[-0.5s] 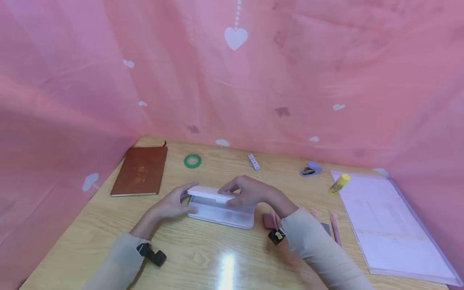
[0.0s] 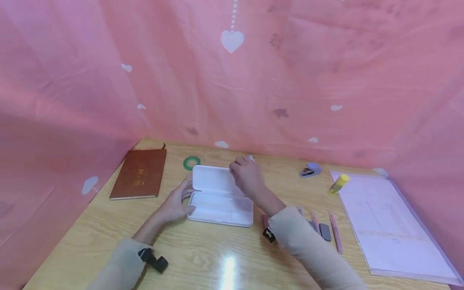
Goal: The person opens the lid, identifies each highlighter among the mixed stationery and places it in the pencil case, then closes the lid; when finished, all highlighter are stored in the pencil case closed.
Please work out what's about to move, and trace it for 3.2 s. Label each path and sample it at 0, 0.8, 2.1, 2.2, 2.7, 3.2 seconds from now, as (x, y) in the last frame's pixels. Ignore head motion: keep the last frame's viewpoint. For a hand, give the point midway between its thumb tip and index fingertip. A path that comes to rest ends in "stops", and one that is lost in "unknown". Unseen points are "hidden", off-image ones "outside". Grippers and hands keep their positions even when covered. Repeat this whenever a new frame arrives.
coral highlighter: (281, 223) (281, 223) (268, 197) (260, 194) (206, 196) (202, 206)
right hand: (239, 172) (267, 183) (265, 191) (256, 188) (211, 191) (207, 202)

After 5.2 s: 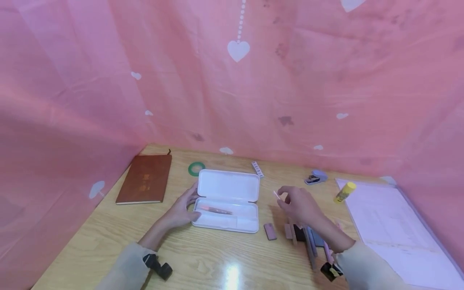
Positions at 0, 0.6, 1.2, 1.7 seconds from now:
peach highlighter: (286, 206) (242, 193) (215, 202) (214, 207)
right hand: (284, 199) (238, 189) (213, 200) (213, 206)

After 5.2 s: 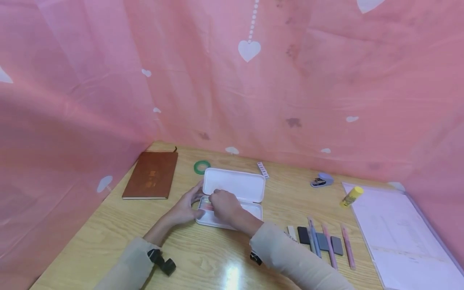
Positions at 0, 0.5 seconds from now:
right hand: (221, 206) (241, 189)

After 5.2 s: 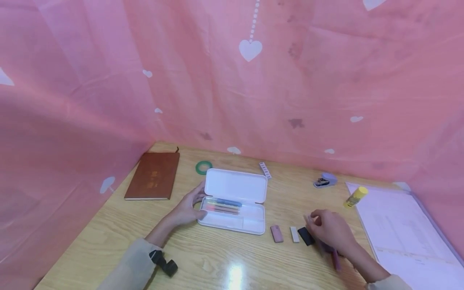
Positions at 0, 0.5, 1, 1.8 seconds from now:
gray-green highlighter: (317, 238) (304, 215) (236, 203) (218, 205)
right hand: (316, 219) (298, 204) (234, 197) (224, 200)

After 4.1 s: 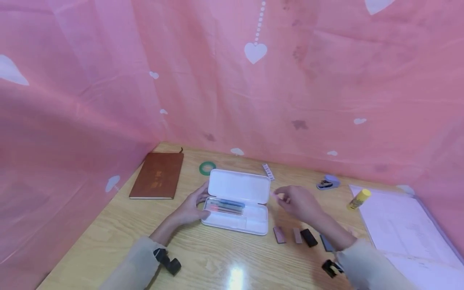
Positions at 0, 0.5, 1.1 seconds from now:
pink-purple highlighter: (283, 204) (231, 205) (227, 209)
right hand: (281, 198) (229, 203) (228, 207)

